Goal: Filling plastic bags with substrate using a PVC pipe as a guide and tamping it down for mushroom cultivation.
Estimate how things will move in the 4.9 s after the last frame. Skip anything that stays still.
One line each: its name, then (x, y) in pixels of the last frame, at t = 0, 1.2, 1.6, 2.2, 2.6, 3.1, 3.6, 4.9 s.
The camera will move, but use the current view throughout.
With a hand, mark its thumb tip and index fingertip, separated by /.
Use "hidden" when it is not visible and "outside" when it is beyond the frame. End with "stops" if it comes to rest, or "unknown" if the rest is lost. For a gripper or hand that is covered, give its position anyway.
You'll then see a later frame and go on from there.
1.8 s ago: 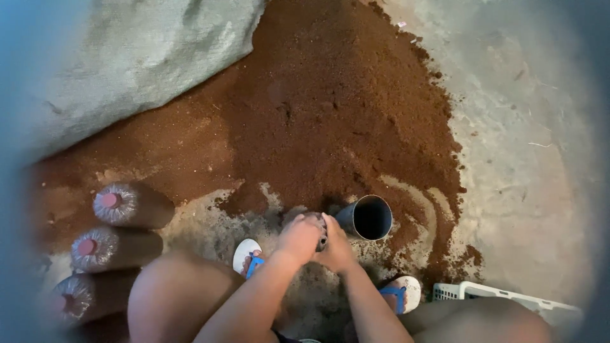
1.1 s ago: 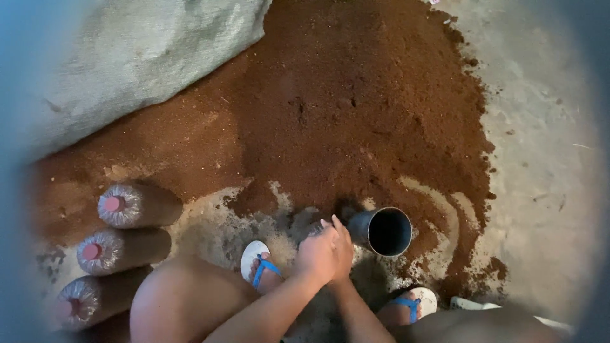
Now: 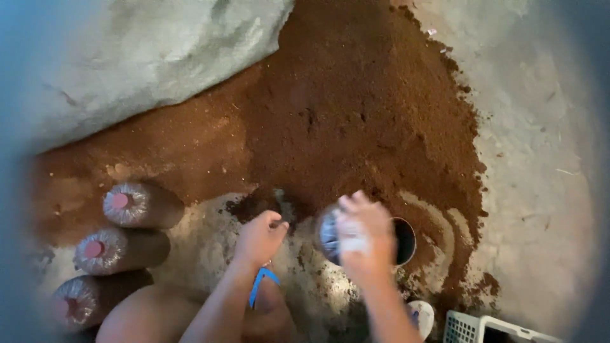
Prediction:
clear plastic bag of substrate: (335, 233) (313, 230) (321, 230) (327, 243) (330, 245) (329, 243) (333, 242) (353, 256)
left hand: (284, 228)/(278, 221) (301, 227)/(291, 218) (314, 231)/(303, 223) (303, 220)/(298, 226) (312, 237)/(312, 225) (308, 239)/(309, 217) (310, 241)/(310, 210) (396, 248)/(378, 229)
right hand: (360, 214)/(367, 198) (323, 241)/(316, 225) (321, 245)/(325, 217) (351, 236)/(351, 234) (341, 249)/(343, 229) (339, 253)/(345, 222) (340, 251)/(357, 213) (389, 252)/(409, 245)

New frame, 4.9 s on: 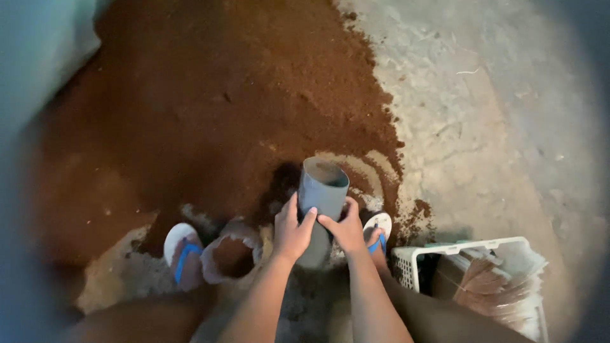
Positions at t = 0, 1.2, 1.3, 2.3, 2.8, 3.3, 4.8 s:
gray PVC pipe: (319, 212) (316, 202) (311, 202) (324, 226) (306, 248) (313, 223) (328, 238)
left hand: (314, 211)/(297, 196) (313, 210)/(307, 214) (316, 208)/(307, 212) (232, 262)/(240, 246) (223, 263)/(224, 223) (220, 262)/(228, 220) (321, 234)/(310, 230)
right hand: (317, 214)/(342, 195) (301, 205)/(329, 172) (298, 205)/(325, 171) (309, 269)/(287, 178) (295, 293)/(260, 210) (297, 268)/(259, 198) (322, 225)/(355, 211)

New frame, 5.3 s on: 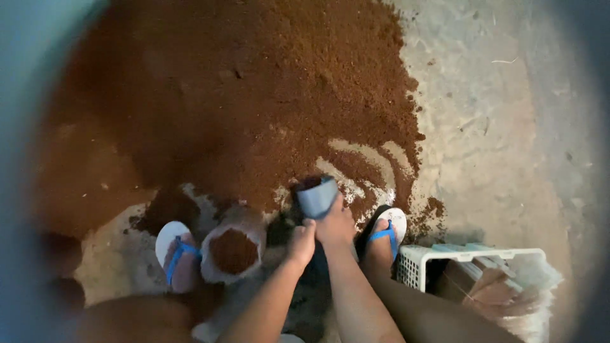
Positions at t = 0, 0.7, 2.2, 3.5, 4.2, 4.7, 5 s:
clear plastic bag of substrate: (234, 248) (234, 248) (227, 246) (238, 235) (236, 245) stops
gray PVC pipe: (324, 219) (309, 189) (295, 268) (285, 222) (293, 239) (294, 232) (297, 219)
left hand: (311, 223)/(313, 239) (316, 204)/(315, 208) (226, 258)/(220, 209) (238, 238)/(229, 206) (225, 215)/(238, 206) (218, 202)/(209, 179) (247, 208)/(246, 195)
right hand: (309, 218)/(341, 193) (294, 190)/(327, 165) (289, 298)/(259, 203) (295, 250)/(243, 205) (279, 256)/(290, 164) (278, 246)/(299, 161) (278, 221)/(324, 161)

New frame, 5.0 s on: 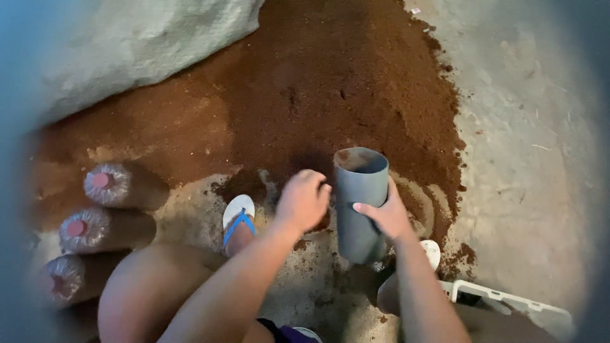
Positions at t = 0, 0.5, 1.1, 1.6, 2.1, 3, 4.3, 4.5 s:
gray PVC pipe: (361, 205) (357, 245) (352, 231) (366, 238) stops
left hand: (325, 188)/(323, 182) (352, 255)/(330, 251) (340, 269)/(330, 246) (298, 210)/(286, 218) (289, 211)/(282, 222) (312, 199)/(292, 185) (314, 241)/(313, 241) (319, 232)/(317, 238)
right hand: (347, 203)/(381, 174) (345, 233)/(367, 231) (350, 232)/(363, 228) (325, 210)/(332, 219) (333, 212)/(338, 224) (343, 210)/(347, 224) (327, 218)/(321, 217) (323, 230)/(316, 230)

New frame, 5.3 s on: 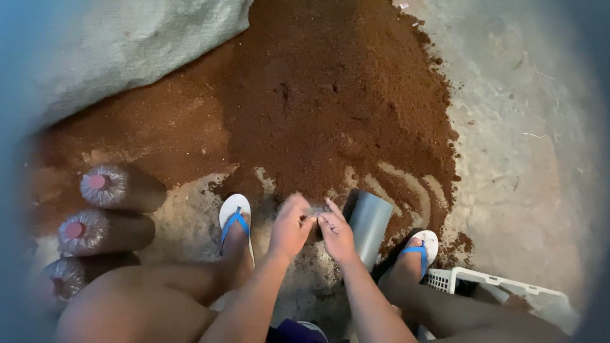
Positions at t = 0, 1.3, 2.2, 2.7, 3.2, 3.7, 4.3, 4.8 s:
left hand: (316, 219)/(309, 207) (320, 200)/(310, 211) (305, 200)/(286, 188) (299, 212)/(290, 202) (288, 202)/(284, 189) (331, 249)/(321, 220) (318, 213)/(314, 215) (316, 212)/(309, 216)
right hand: (320, 220)/(316, 218) (324, 199)/(319, 205) (324, 211)/(326, 204) (328, 218)/(326, 205) (342, 214)/(346, 221) (326, 201)/(322, 194) (327, 216)/(323, 212) (316, 218)/(314, 217)

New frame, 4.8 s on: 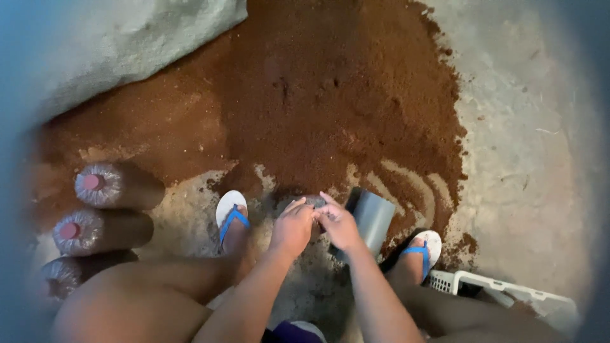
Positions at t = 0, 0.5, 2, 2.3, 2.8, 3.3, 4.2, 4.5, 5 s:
left hand: (317, 213)/(310, 216) (307, 211)/(306, 211) (310, 211)/(306, 216) (307, 206)/(285, 191) (299, 208)/(289, 189) (293, 206)/(284, 186) (306, 213)/(307, 219) (306, 215)/(308, 221) (315, 219)/(300, 193)
right hand: (317, 219)/(315, 217) (313, 206)/(311, 214) (319, 210)/(319, 214) (326, 208)/(322, 200) (328, 216)/(335, 199) (343, 216)/(345, 214) (349, 197)/(334, 187) (311, 225)/(315, 194) (321, 215)/(318, 214)

